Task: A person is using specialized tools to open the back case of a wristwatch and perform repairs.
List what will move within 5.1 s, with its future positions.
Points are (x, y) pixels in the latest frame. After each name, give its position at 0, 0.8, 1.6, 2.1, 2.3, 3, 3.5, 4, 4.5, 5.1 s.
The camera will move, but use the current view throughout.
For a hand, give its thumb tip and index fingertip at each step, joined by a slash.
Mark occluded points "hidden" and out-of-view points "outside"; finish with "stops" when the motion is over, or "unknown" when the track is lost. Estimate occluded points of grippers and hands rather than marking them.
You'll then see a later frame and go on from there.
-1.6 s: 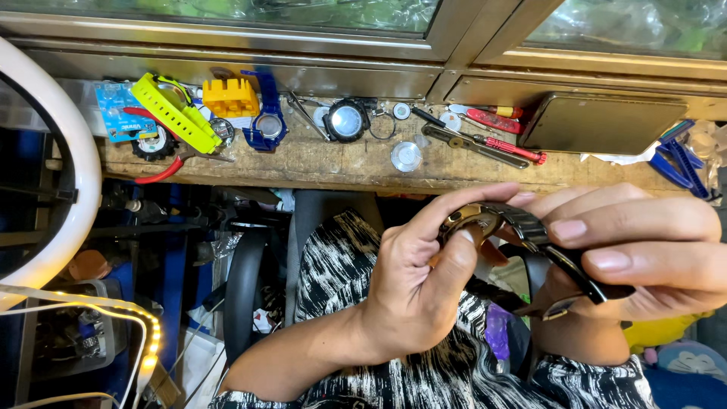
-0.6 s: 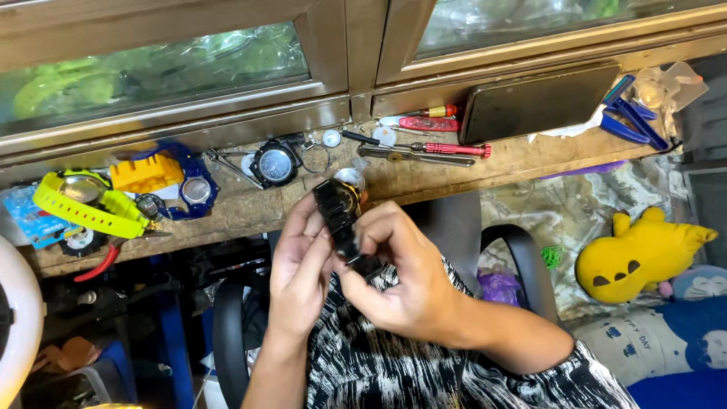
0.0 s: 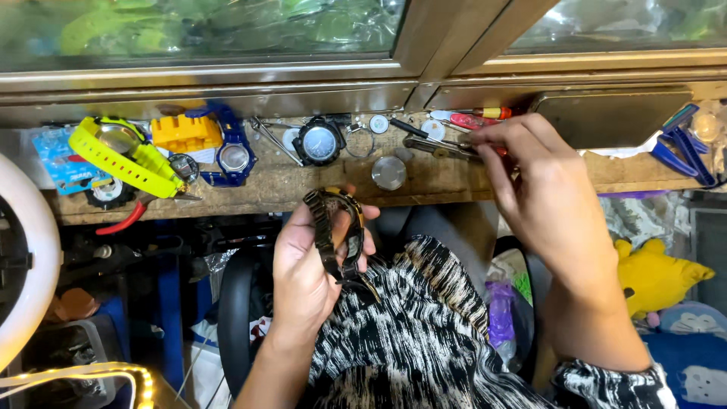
black and gold wristwatch: (337, 231) (330, 235) (357, 262) (365, 258) (371, 253) (382, 255) (384, 255) (384, 247) (391, 236) (389, 235)
thin silver metal tool: hidden hidden hidden (475, 168) (423, 239) (412, 237) (414, 235) (423, 212) (437, 197) (488, 143)
white plastic spacer ring: hidden hidden (351, 243) (363, 241) (371, 235) hidden hidden (389, 231) (392, 209) (443, 148)
left hand: (340, 217)/(349, 195) (328, 228)/(342, 198) (339, 260)/(364, 214) (345, 248)/(369, 224) (354, 249)/(372, 220) (371, 256)/(376, 213) (372, 258)/(377, 214) (378, 247)/(384, 204) (375, 231)/(382, 198) (372, 225)/(396, 203)
right hand: (481, 153)/(475, 138) (451, 136)/(460, 134) (451, 130)/(463, 123) (450, 150)/(450, 132) (433, 235)/(429, 222) (430, 249)/(424, 230) (427, 244)/(426, 225) (421, 231)/(418, 208) (408, 221)/(424, 198) (462, 148)/(475, 140)

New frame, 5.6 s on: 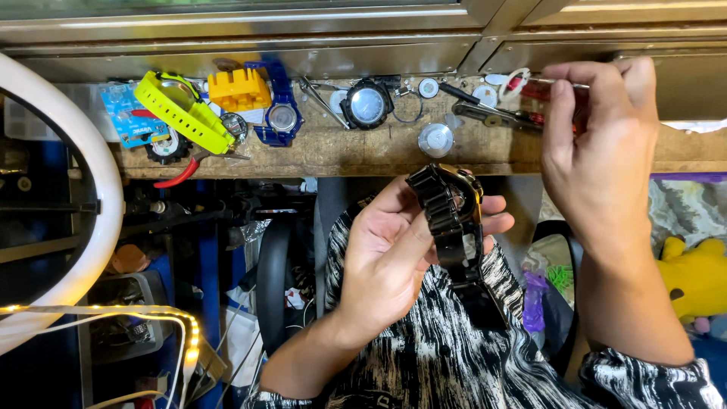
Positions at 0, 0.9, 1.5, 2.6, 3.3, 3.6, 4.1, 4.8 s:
black and gold wristwatch: (452, 216) (721, 193) outside outside outside outside outside outside
thin silver metal tool: (551, 82) outside outside outside outside outside outside outside
left hand: (433, 210)/(461, 190) (705, 164)/outside outside outside outside outside outside outside
right hand: (560, 84)/(552, 72) outside outside outside outside unknown

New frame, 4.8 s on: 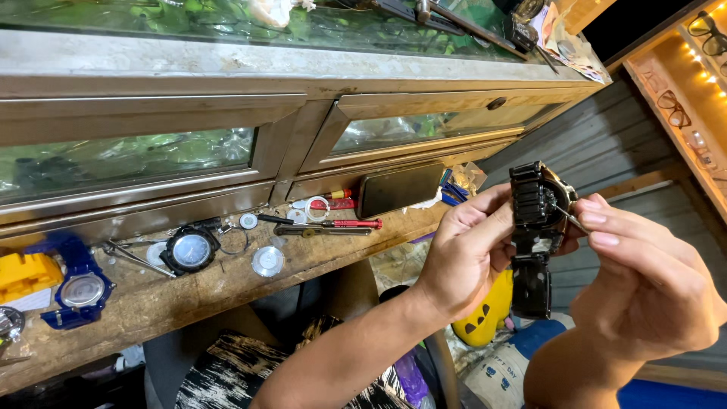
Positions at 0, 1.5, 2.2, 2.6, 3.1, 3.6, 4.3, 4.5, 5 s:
black and gold wristwatch: (538, 219) (446, 261) (433, 255) (428, 257) (413, 252) (406, 265) (388, 276) (374, 286) (358, 287)
thin silver metal tool: (575, 222) (474, 252) (463, 255) (462, 251) (452, 250) (453, 252) (421, 283) (412, 289) hidden
left hand: (521, 205)/(541, 190) (433, 247)/(443, 231) (420, 247)/(432, 226) (419, 248)/(426, 225) (407, 245)/(408, 229) (403, 252)/(410, 233) (380, 266)/(381, 245) (364, 276)/(365, 245) (342, 279)/(345, 251)
right hand: (621, 234)/(611, 243) (519, 269)/(499, 263) (499, 263)/(486, 258) (503, 255)/(493, 252) (485, 251)/(474, 248) (508, 281)/(485, 267) (425, 280)/(410, 256) (407, 286)/(395, 260) (386, 295)/(379, 270)

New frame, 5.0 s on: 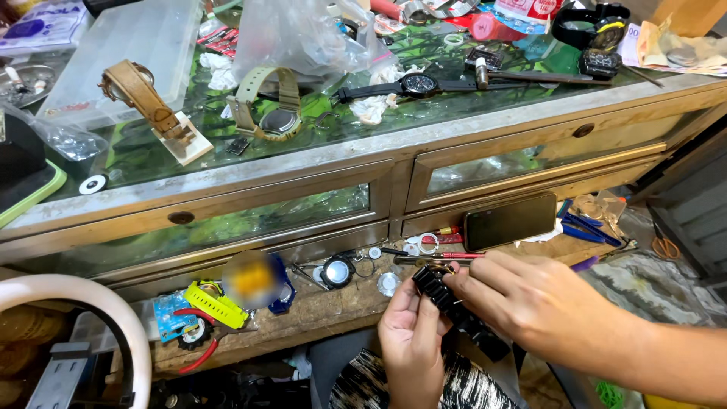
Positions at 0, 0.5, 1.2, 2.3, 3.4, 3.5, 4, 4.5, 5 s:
black and gold wristwatch: (446, 301) (435, 324) (425, 329) (407, 315) (412, 321) (410, 319) (416, 321) (404, 309) (414, 301)
thin silver metal tool: hidden hidden hidden (429, 315) (428, 332) (426, 330) (433, 331) (473, 360) (425, 319)
left hand: (430, 292)/(435, 271) (430, 312)/(427, 289) (425, 331)/(414, 298) (407, 321)/(398, 277) (426, 335)/(396, 284) (424, 331)/(395, 282) (428, 334)/(395, 284) (396, 310)/(400, 282) (414, 307)/(400, 280)
right hand: (459, 301)/(452, 280) (446, 310)/(453, 300) (456, 322)/(443, 307) (456, 338)/(449, 323) (453, 378)/(435, 345) (450, 378)/(435, 345) (462, 373)/(441, 336) (505, 401)/(501, 371) (468, 353)/(450, 340)

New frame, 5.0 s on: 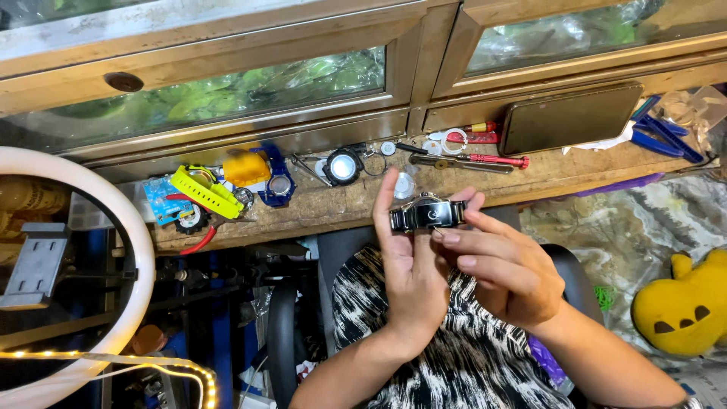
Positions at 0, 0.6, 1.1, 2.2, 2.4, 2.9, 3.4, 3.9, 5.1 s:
black and gold wristwatch: (428, 214) (422, 211) (420, 210) (428, 215) (431, 223) (445, 254) (450, 260) (463, 265) (468, 258)
thin silver metal tool: (438, 235) hidden hidden hidden hidden hidden (571, 277) (476, 237) (496, 228)
left hand: (427, 220)/(415, 186) (421, 218)/(413, 197) (399, 206)/(420, 191) (438, 218)/(422, 193) (430, 215)/(425, 196) (436, 251)/(429, 226) (439, 252)/(430, 230) (466, 284)/(446, 231) (466, 250)/(468, 216)
right hand: (485, 280)/(465, 262) (495, 248)/(473, 235) (466, 231)/(458, 217) (470, 234)/(461, 224) (467, 250)/(457, 239) (498, 301)/(489, 276) (654, 301)/(610, 273) (495, 228)/(490, 222) (523, 215)/(512, 217)

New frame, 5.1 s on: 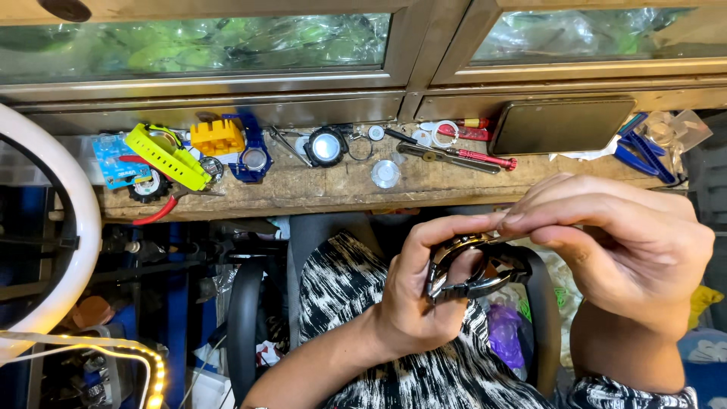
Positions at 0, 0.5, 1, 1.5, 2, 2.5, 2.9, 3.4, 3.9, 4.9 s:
black and gold wristwatch: (474, 266) (462, 276) (454, 269) (444, 264) (441, 261) (439, 259) (428, 257) (409, 252) (411, 252) (425, 263)
thin silver metal tool: (509, 237) (491, 244) (483, 246) hidden hidden hidden (494, 235) hidden hidden hidden
left hand: (473, 257)/(478, 221) (459, 257)/(472, 227) (453, 250)/(464, 224) (445, 246)/(457, 217) (447, 245)/(451, 213) (455, 257)/(443, 205) (444, 252)/(429, 207) (414, 240)/(405, 181) (398, 264)/(418, 153) (434, 270)/(438, 160)
right hand: (542, 228)/(525, 227) (525, 244)/(510, 232) (517, 259)/(503, 239) (502, 243)/(480, 227) (468, 264)/(455, 233) (465, 244)/(478, 238) (446, 247)/(445, 235) (446, 224)/(420, 217) (449, 248)/(419, 225) (450, 274)/(452, 257)

